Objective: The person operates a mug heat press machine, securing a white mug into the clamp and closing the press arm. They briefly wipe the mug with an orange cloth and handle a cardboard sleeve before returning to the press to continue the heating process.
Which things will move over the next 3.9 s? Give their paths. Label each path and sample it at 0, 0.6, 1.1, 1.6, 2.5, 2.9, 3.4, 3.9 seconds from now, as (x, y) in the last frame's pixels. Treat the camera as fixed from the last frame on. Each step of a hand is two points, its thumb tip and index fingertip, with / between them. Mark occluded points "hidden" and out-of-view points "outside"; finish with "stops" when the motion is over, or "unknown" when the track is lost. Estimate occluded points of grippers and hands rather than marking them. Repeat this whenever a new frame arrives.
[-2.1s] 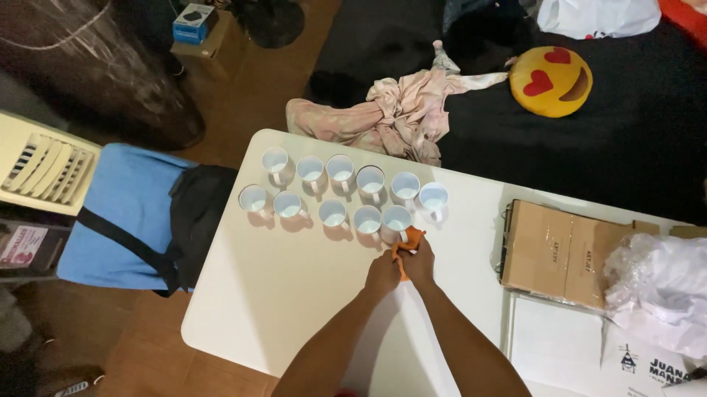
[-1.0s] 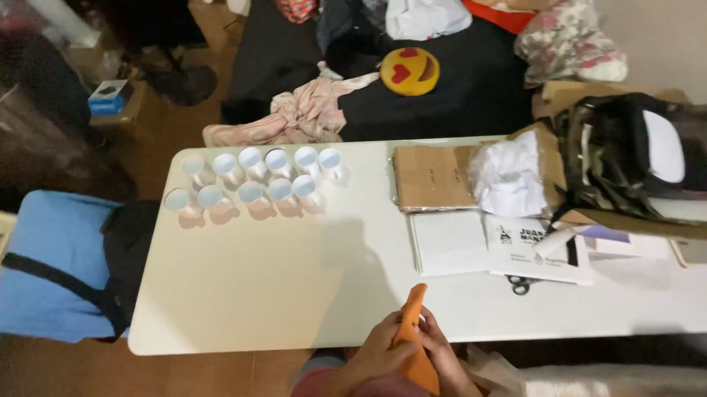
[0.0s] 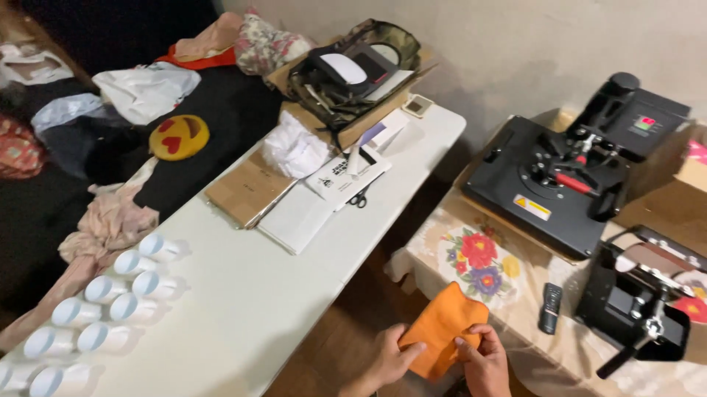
orange cloth: (444, 329) (624, 378) outside outside outside outside stops
brown cardboard sleeve: hidden outside outside outside outside (699, 347) stops
left hand: (423, 344)/(411, 344) (625, 385)/(610, 379) outside outside outside outside outside outside
right hand: (460, 338)/(470, 333) (603, 390)/(617, 378) outside outside outside outside outside outside

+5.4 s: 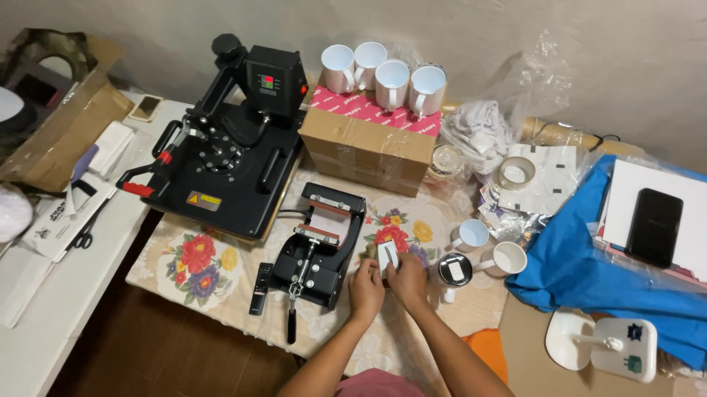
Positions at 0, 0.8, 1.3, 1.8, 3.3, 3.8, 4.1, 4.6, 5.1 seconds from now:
white mug: (388, 257) (260, 344) (212, 385) (253, 325) (227, 257) (233, 279) (241, 289) (234, 269) (245, 268)
brown cardboard sleeve: (373, 256) (262, 341) (238, 360) (243, 331) (250, 263) (279, 282) (286, 287) (270, 275) (282, 278)
left hand: (376, 271)/(377, 265) (254, 343)/(254, 321) (223, 341)/(261, 332) (227, 346)/(273, 327) (236, 251)/(279, 237) (238, 253)/(305, 259) (251, 264)/(312, 264) (249, 260)/(278, 234) (259, 271)/(282, 249)
right hand: (389, 264)/(395, 263) (288, 336)/(298, 343) (253, 362)/(265, 364) (288, 312)/(285, 309) (213, 283)/(233, 263) (234, 335)/(269, 236) (241, 328)/(261, 239) (206, 344)/(256, 254) (285, 280)/(294, 267)

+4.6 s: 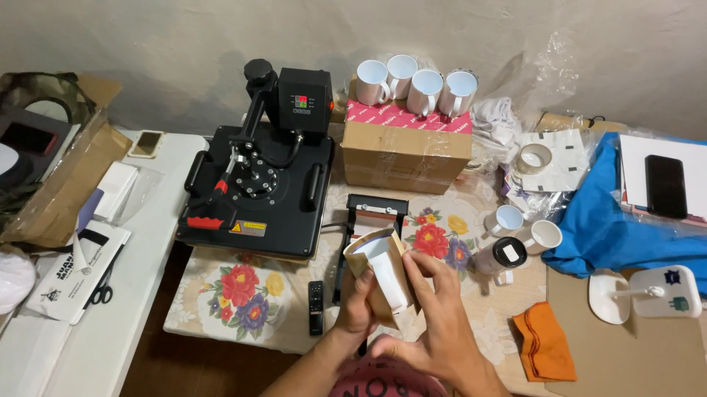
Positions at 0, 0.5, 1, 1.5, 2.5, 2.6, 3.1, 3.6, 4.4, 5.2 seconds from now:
white mug: (386, 276) (391, 274) (387, 277) (391, 284) (417, 289) (425, 290) (440, 251) (437, 262) (428, 264) (434, 263)
brown cardboard sleeve: (381, 282) (390, 284) (391, 288) (395, 303) (416, 295) (424, 296) (456, 249) (447, 263) (428, 276) (437, 273)
left hand: (371, 269)/(379, 242) (395, 276)/(398, 253) (390, 288)/(401, 245) (403, 309)/(398, 248) (450, 326)/(420, 254) (463, 334)/(431, 255) (446, 306)/(402, 258) (354, 253)/(332, 234) (334, 146)/(311, 115) (342, 181)/(331, 165)
right hand: (370, 355)/(404, 257) (416, 281)/(419, 268) (413, 288)/(423, 260) (416, 308)/(431, 280) (441, 319)/(466, 312) (448, 314)/(471, 313) (447, 276)/(470, 276) (446, 283)/(465, 286) (439, 289)/(447, 282) (445, 288)/(460, 285)

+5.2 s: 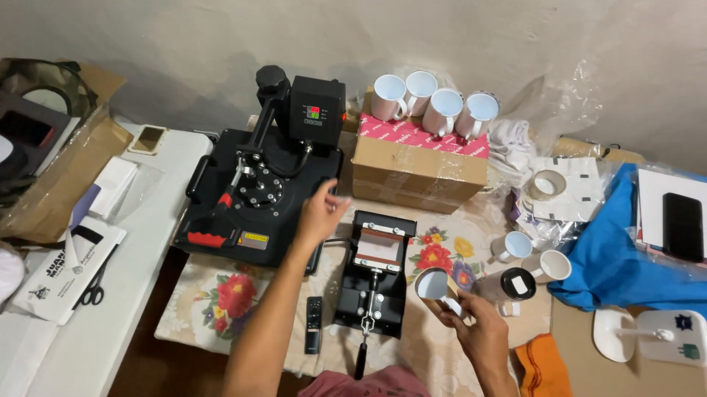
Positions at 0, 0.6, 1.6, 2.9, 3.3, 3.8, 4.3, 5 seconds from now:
white mug: (439, 291) (426, 259) (412, 253) (409, 252) (408, 251) stops
brown cardboard sleeve: (441, 302) (426, 259) (411, 253) (408, 252) (407, 250) (404, 249) stops
left hand: (349, 201)/(338, 182) (360, 345)/(348, 332) (371, 363)/(357, 349) stops
right hand: (448, 319)/(464, 318) (414, 269)/(443, 270) (423, 260)/(420, 257) (424, 260)/(420, 256) (425, 258)/(419, 256) (418, 255)/(415, 257) (405, 258)/(414, 256) (415, 256)/(413, 255)

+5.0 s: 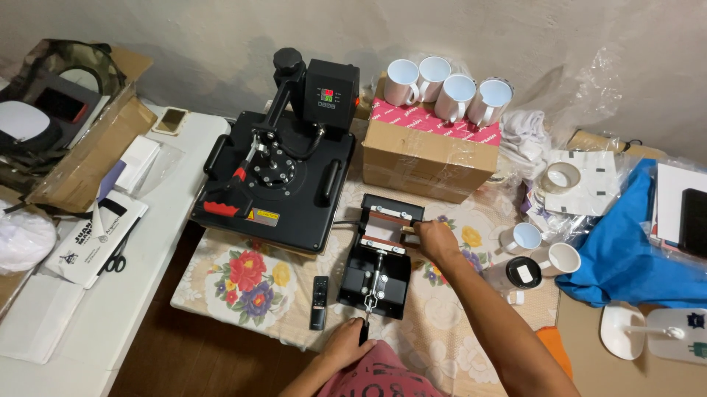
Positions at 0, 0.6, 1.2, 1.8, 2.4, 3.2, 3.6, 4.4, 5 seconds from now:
orange cloth: (553, 348) (553, 348) (553, 348) (553, 348) (553, 348) (553, 348) (553, 348) (553, 348) (517, 341)
white mug: (412, 235) (412, 235) (413, 234) (412, 234) (407, 233) (381, 228) (380, 224) (392, 222) (392, 222)
brown cardboard sleeve: (411, 233) (411, 233) (412, 232) (411, 232) (405, 231) (378, 230) (378, 227) (393, 217) (393, 217)
black mug press lever: (363, 333) (364, 333) (364, 333) (364, 333) (364, 333) (365, 338) (367, 320) (390, 238) (393, 239)
left hand: (377, 342)/(365, 329) (376, 342)/(366, 330) (377, 342)/(365, 324) (377, 341)/(364, 327) (377, 341)/(365, 331) (377, 342)/(359, 325) (374, 322)/(373, 311) (398, 221)/(394, 241) (399, 231)/(397, 241)
right hand: (424, 241)/(423, 240) (428, 237)/(422, 239) (407, 243)/(421, 239) (419, 238)/(422, 238) (421, 239)/(418, 238) (390, 233)/(387, 224) (387, 225)/(387, 224) (500, 327)/(522, 323) (519, 322)/(523, 330)

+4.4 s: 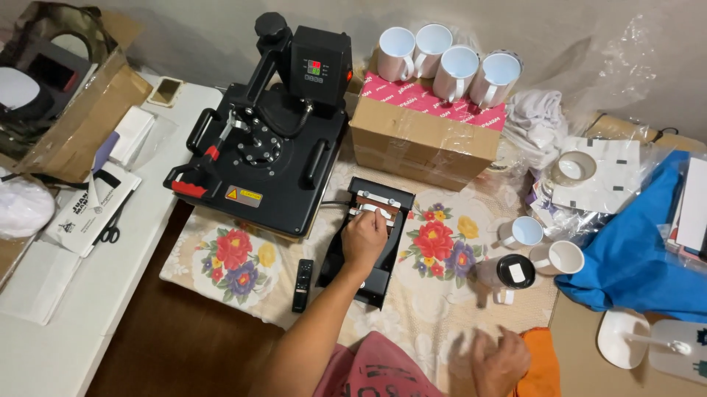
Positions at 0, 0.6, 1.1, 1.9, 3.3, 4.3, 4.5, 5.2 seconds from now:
orange cloth: (539, 362) (493, 344) (370, 289) (389, 269) (392, 268) (387, 264) stops
right hand: (479, 328)/(502, 326) (498, 325)/(502, 333) (339, 320)/(373, 262) (362, 284)/(364, 267) (365, 286)/(366, 271) stops

